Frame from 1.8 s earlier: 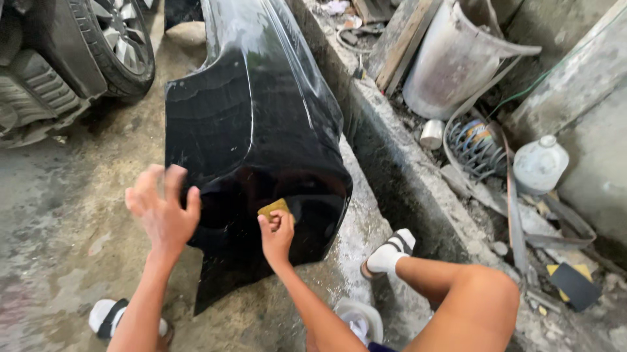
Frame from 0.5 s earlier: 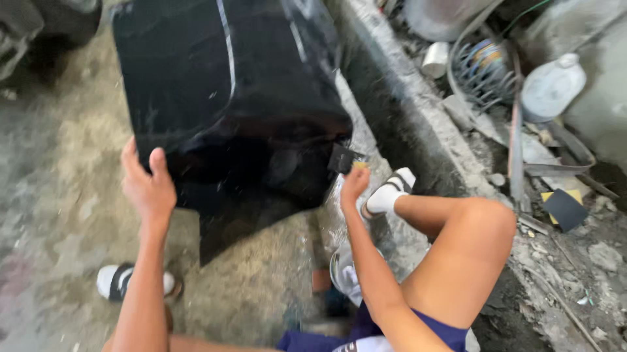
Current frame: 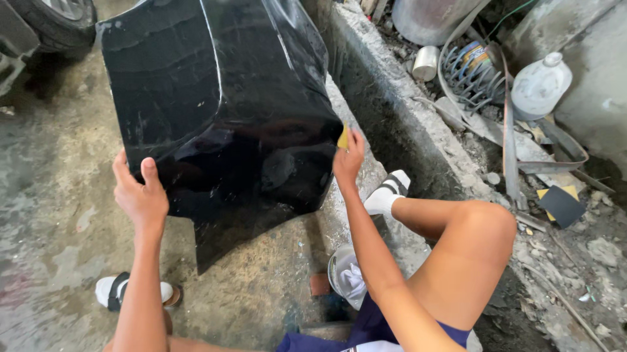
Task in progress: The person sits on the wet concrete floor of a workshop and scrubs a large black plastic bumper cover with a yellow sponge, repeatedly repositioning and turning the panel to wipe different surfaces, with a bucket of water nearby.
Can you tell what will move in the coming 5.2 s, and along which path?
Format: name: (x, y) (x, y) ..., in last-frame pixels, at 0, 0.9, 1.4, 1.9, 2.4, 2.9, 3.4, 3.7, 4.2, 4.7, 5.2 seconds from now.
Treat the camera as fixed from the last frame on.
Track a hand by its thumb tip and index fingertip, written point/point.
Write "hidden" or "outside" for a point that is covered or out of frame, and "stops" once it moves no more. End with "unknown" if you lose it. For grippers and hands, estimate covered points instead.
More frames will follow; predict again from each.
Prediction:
yellow sanding sponge pad: (344, 138) (306, 106) (306, 96) (177, 59) (297, 75) (334, 127) (265, 95) (331, 98) (330, 94) (274, 109) (335, 129)
right hand: (346, 142)/(350, 126) (281, 122)/(284, 100) (297, 116)/(296, 96) (166, 83)/(167, 63) (273, 77)/(280, 64) (320, 137)/(329, 119) (269, 123)/(268, 102) (326, 101)/(327, 108) (324, 101)/(325, 99) (283, 128)/(278, 102) (316, 141)/(326, 125)

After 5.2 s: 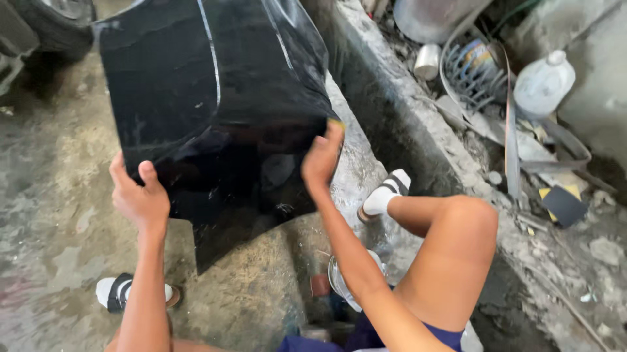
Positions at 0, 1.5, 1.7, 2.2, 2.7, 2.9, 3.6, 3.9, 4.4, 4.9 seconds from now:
black plastic bumper cover: (220, 106) (226, 91) (225, 87) (227, 104) (226, 101) (227, 100) (226, 98) (224, 98) (224, 103) (226, 108)
yellow sanding sponge pad: (335, 129) (287, 161) (302, 160) (377, 171) (281, 165) (324, 169) (314, 155) (302, 169) (281, 194) (284, 161)
left hand: (146, 161)/(123, 152) (158, 151)/(132, 143) (156, 149)/(130, 139) (158, 153)/(133, 141) stops
right hand: (316, 141)/(326, 125) (286, 178)/(282, 153) (301, 177)/(295, 152) (376, 165)/(372, 163) (279, 177)/(288, 153) (307, 171)/(319, 154) (300, 160)/(312, 150) (304, 180)/(313, 178) (269, 196)/(281, 176) (274, 168)/(278, 168)

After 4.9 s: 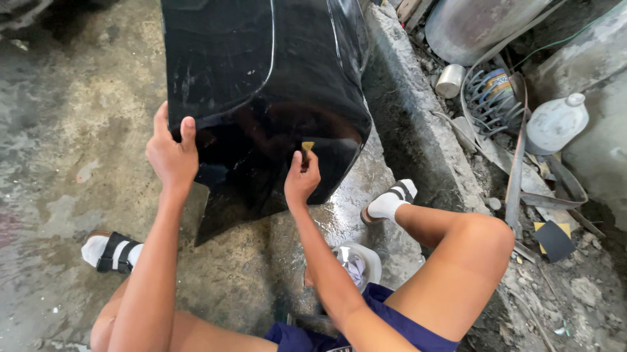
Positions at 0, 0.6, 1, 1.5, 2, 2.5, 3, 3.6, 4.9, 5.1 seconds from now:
black plastic bumper cover: (266, 83) (266, 82) (266, 87) (266, 85) (265, 89) (264, 93) (264, 93) (261, 87) (267, 110) (265, 107)
yellow sanding sponge pad: (308, 148) (302, 136) (289, 166) (288, 186) (282, 182) (285, 177) (284, 171) (284, 173) (341, 251) (319, 181)
right hand: (297, 152)/(300, 154) (290, 137)/(291, 144) (277, 160)/(281, 163) (280, 178)/(283, 176) (275, 179)/(279, 182) (279, 173)/(282, 176) (279, 166)/(282, 171) (276, 171)/(279, 171) (340, 258)/(342, 253) (309, 193)/(310, 186)

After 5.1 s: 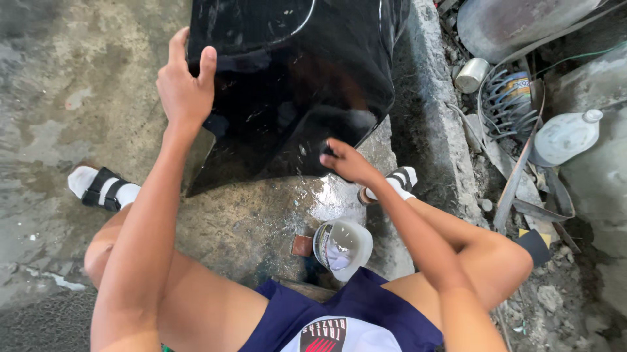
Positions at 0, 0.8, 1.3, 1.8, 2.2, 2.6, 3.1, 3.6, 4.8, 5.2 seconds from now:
black plastic bumper cover: (292, 59) (289, 64) (289, 56) (291, 61) (289, 61) (302, 16) outside outside outside (295, 31)
yellow sanding sponge pad: (328, 152) (281, 165) (251, 173) (325, 173) (315, 177) (311, 175) (314, 175) (274, 174) (324, 148) (320, 149)
left hand: (214, 41)/(185, 18) (205, 54)/(180, 35) (204, 54)/(181, 35) (204, 59)/(183, 39) (203, 63)/(182, 43) (209, 58)/(182, 36) (214, 49)/(185, 27) (215, 45)/(187, 25) (215, 44)/(185, 22) (209, 50)/(180, 29)
right hand: (316, 161)/(317, 155) (322, 144)/(307, 142) (318, 138)/(283, 123) (375, 146)/(357, 148) (354, 166)/(337, 168) (342, 162)/(326, 159) (346, 155)/(334, 149) (315, 160)/(291, 164) (365, 131)/(326, 131) (326, 147)/(294, 152)

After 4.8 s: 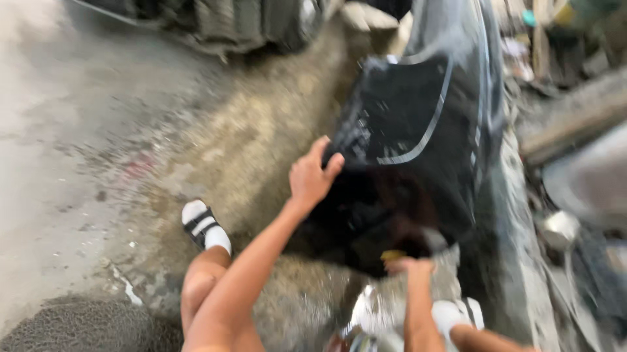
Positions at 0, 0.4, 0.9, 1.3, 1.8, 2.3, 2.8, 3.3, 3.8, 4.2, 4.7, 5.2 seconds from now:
black plastic bumper cover: (416, 132) (402, 161) (399, 170) (402, 164) (396, 162) (401, 157) (407, 149) (415, 148) (408, 149) stops
yellow sanding sponge pad: (392, 257) (388, 257) (384, 256) (357, 232) (422, 169) (418, 142) (405, 142) (366, 123) (447, 78) (381, 96) (410, 111) (455, 134)
left hand: (341, 156)/(325, 137) (335, 158)/(319, 140) (336, 159)/(322, 140) (337, 159)/(323, 140) (336, 160)/(322, 142) (331, 160)/(318, 142) (330, 162)/(316, 144) (315, 150)/(319, 142) stops
right hand: (439, 255)/(397, 242) (396, 257)/(362, 251) (430, 246)/(402, 240) (319, 225)/(351, 213) (370, 192)/(395, 168) (394, 177)/(405, 148) (387, 183)/(394, 145) (338, 163)/(348, 121) (393, 78)/(421, 57) (336, 132)/(350, 94) (361, 137)/(372, 106) (421, 144)/(439, 127)

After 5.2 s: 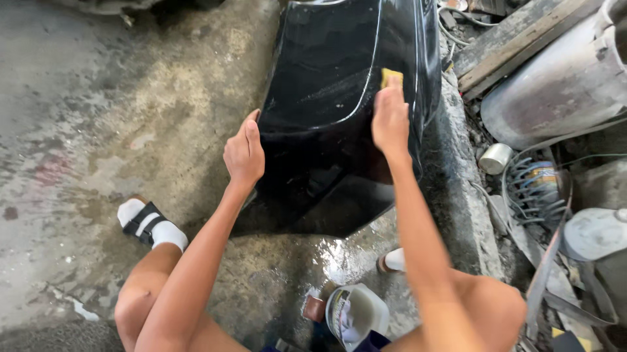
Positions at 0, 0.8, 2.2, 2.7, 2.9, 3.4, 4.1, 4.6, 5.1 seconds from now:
black plastic bumper cover: (348, 98) (349, 100) (330, 111) (325, 99) (313, 105) (328, 109) (340, 110) (345, 103) (349, 107)
yellow sanding sponge pad: (392, 80) (385, 100) (390, 141) (409, 155) (416, 160) hidden hidden hidden hidden
left hand: (250, 120)/(256, 111) (245, 119)/(250, 109) (230, 125)/(237, 120) (216, 128)/(220, 123) (208, 138)/(210, 126) (227, 132)/(232, 123) (238, 124)/(243, 114) stops
right hand: (359, 96)/(376, 74) (364, 119)/(393, 105) (373, 155)/(403, 142) (417, 187)/(410, 184) (423, 171)/(421, 160) (412, 200)/(389, 196) (392, 208)/(367, 205) (382, 208)/(358, 214) (415, 191)/(391, 181)

